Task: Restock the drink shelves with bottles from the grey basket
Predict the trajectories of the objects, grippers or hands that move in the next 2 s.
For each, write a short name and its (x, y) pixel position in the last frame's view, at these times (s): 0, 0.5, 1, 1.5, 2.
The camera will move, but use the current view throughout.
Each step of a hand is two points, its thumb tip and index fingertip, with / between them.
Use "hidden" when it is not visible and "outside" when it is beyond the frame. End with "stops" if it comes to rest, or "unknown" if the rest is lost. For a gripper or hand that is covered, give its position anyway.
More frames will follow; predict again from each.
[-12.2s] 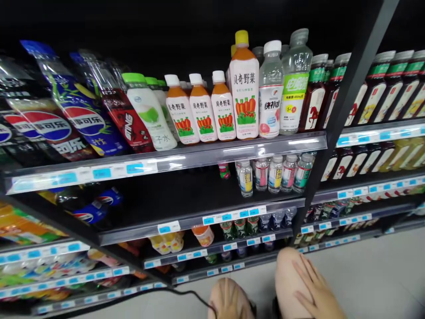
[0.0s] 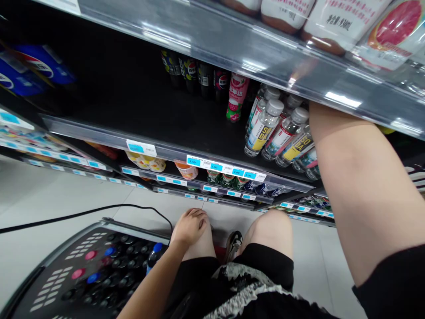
left hand: (204, 221)/(209, 219) (207, 219)/(211, 218) (213, 220)/(214, 221) (203, 220)/(205, 219) (198, 218)/(202, 218)

